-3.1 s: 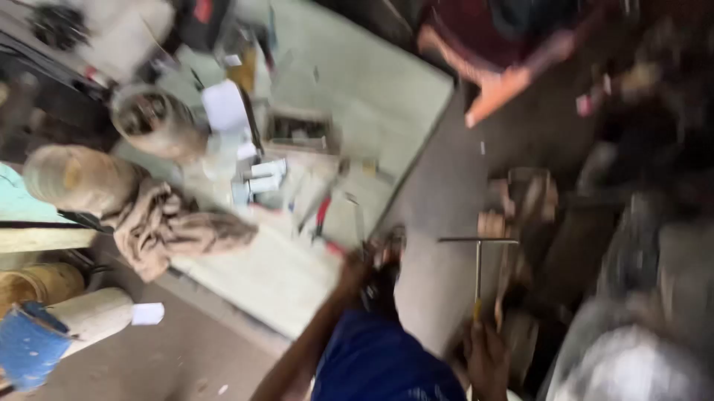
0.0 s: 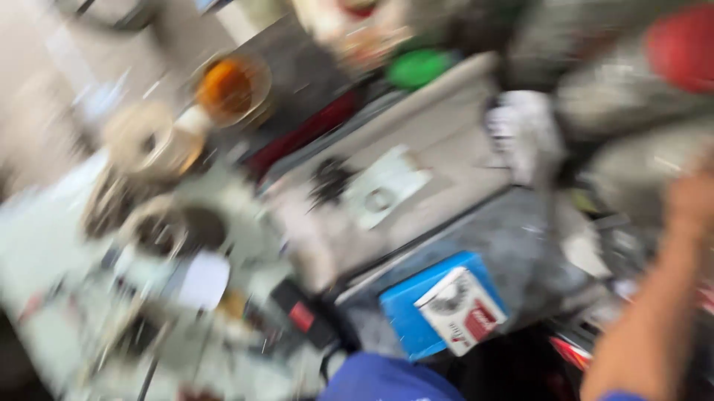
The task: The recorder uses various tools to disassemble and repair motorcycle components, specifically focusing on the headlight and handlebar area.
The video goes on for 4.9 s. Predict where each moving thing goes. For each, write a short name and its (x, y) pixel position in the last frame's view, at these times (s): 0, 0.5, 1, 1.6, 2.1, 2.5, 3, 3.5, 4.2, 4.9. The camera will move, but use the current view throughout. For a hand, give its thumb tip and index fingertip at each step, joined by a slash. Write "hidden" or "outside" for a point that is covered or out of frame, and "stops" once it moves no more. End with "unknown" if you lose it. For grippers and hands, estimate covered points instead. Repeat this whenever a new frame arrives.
clear plastic jar of fasteners: (653, 178) (325, 355) outside outside stops
left hand: (246, 301)/(253, 294) outside outside outside outside outside outside outside outside outside
right hand: (710, 136)/(699, 164) (322, 376)/(363, 380) outside outside outside outside outside (217, 392)/(221, 386) outside/(218, 395) outside

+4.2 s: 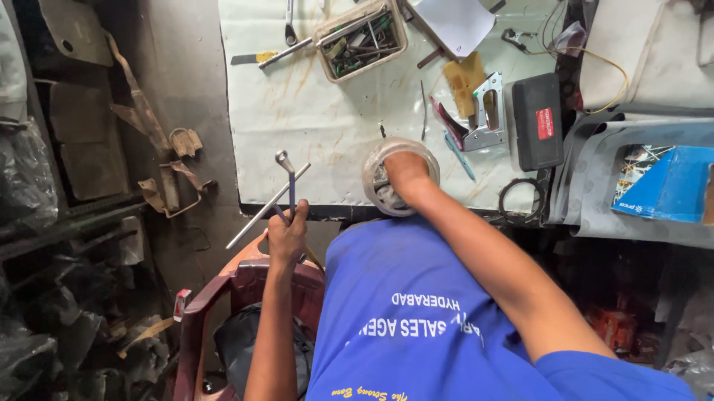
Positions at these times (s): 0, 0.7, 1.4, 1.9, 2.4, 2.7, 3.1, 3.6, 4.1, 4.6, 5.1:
T-handle socket wrench with yellow grip: (295, 236) (302, 177) (302, 180) (301, 176) (252, 123) (267, 116) (252, 115) stops
silver offset ring spanner: (292, 195) (310, 129) (302, 135) stops
green-handled screwdriver: hidden (266, 168) (264, 196) (312, 198) (251, 157) (260, 141) (252, 121) (237, 118) stops
small silver bolt with nut: hidden (414, 181) (413, 189) (411, 212) (337, 200) (327, 193) (299, 159) (270, 154) (263, 159) (247, 160) (244, 158)
left hand: (302, 201)/(301, 228) (306, 141)/(288, 145) (273, 150)/(276, 162) (301, 156)/(293, 169) (270, 109)/(260, 121) (284, 104)/(268, 112) (236, 114)/(236, 118) (252, 157)/(253, 140) (248, 159)/(243, 151) (235, 161)/(225, 151) (232, 158)/(222, 148)
right hand: (397, 164)/(393, 159) (416, 186)/(408, 175) (416, 192)/(408, 183) (415, 218)/(406, 207) (342, 203)/(336, 195) (328, 196)/(326, 184) (305, 162)/(301, 157) (287, 155)/(283, 168) (281, 162)/(280, 168) (265, 169)/(263, 162) (259, 171)/(260, 156)

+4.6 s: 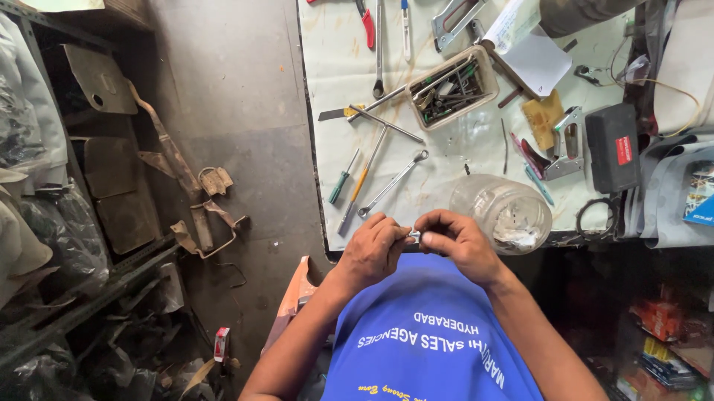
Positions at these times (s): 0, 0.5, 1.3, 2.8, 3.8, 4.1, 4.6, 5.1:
small silver bolt with nut: (414, 235) (413, 234) (415, 234) (357, 211) (393, 222) (397, 227) (395, 231) (393, 222)
left hand: (410, 239)/(405, 233) (409, 238)/(405, 231) (409, 239)/(407, 232) (354, 217)/(353, 208) (389, 229)/(387, 219) (393, 233)/(394, 225) (390, 235)/(390, 229) (388, 228)/(388, 219)
right hand: (426, 239)/(419, 231) (422, 242)/(417, 227) (426, 236)/(418, 229) (377, 208)/(380, 201) (406, 217)/(397, 211) (409, 228)/(401, 218) (404, 228)/(401, 225) (400, 227)/(400, 219)

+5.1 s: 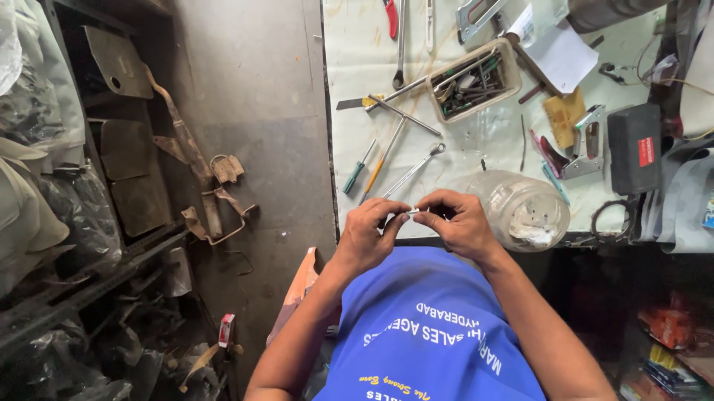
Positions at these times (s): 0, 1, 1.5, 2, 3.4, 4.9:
small silver bolt with nut: (411, 212) (421, 223) (411, 218) (422, 226) (418, 233) (427, 237)
left hand: (406, 217)/(407, 208) (409, 225)/(413, 216) (407, 218)/(410, 211) (413, 230)/(416, 220) (413, 234)/(415, 225) (417, 243)/(418, 224)
right hand: (417, 217)/(418, 209) (429, 210)/(424, 224) (433, 257)/(427, 213) (429, 230)/(432, 225) (449, 223)/(447, 192) (433, 231)/(431, 201)

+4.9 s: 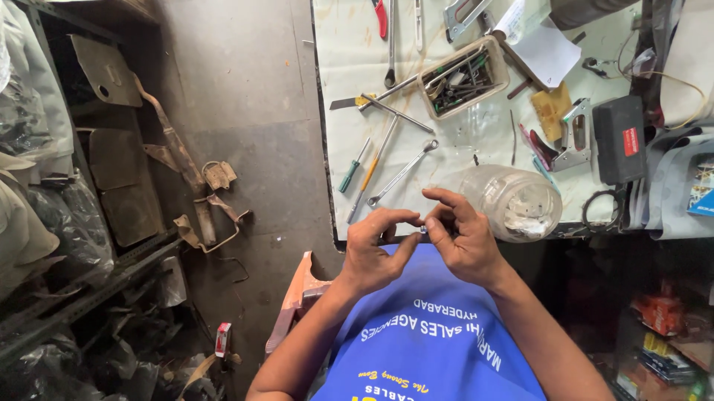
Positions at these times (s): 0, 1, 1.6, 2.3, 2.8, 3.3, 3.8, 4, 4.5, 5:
T-handle socket wrench with yellow grip: (374, 167) (374, 167) (374, 167) (374, 167) (345, 169) (323, 131) outside outside outside outside
silver offset ring spanner: (402, 173) (402, 173) (402, 173) (382, 168) (361, 175) (343, 141) outside outside outside (382, 40)
green-handled screwdriver: (354, 167) (354, 167) (354, 167) (354, 167) (343, 172) (321, 132) outside outside outside outside
small silver bolt with nut: (423, 228) (423, 239) (362, 221) (309, 240) (169, 197) (197, 126) hidden hidden hidden hidden
left hand: (413, 234)/(414, 215) (418, 241)/(386, 218) (357, 226)/(354, 216) (300, 236)/(310, 235) (169, 201)/(175, 191) (187, 119)/(199, 121) outside outside outside outside
right hand: (429, 223)/(425, 194) (430, 238)/(424, 203) (442, 198)/(438, 197) (372, 157)/(383, 165) (352, 160)/(366, 171) (333, 131)/(335, 143) outside outside outside (378, 40)/(374, 50)

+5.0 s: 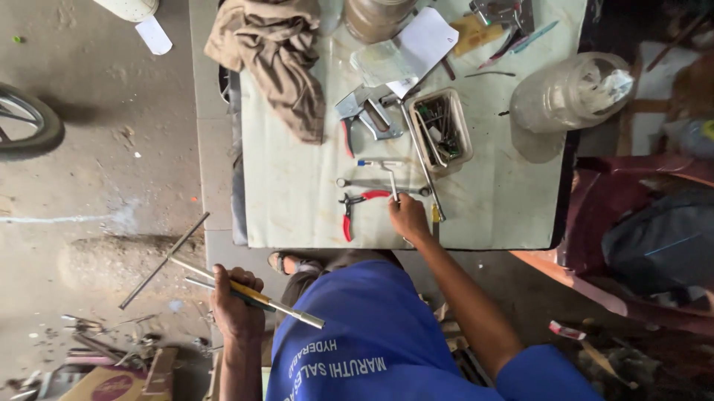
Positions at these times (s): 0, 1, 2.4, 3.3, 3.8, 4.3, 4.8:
T-handle socket wrench with yellow grip: (245, 291) (299, 221) outside outside outside outside outside
silver offset ring spanner: (396, 200) (385, 189) hidden hidden hidden hidden hidden
green-handled screwdriver: (231, 293) (282, 220) outside outside outside outside hidden
slim silver spanner: (426, 136) (446, 118) hidden outside outside outside outside
left hand: (216, 268)/(237, 280) (267, 208)/(278, 227) outside outside outside outside outside
right hand: (390, 201)/(395, 203) (451, 130)/(459, 130) (225, 164)/(231, 167) outside outside outside outside

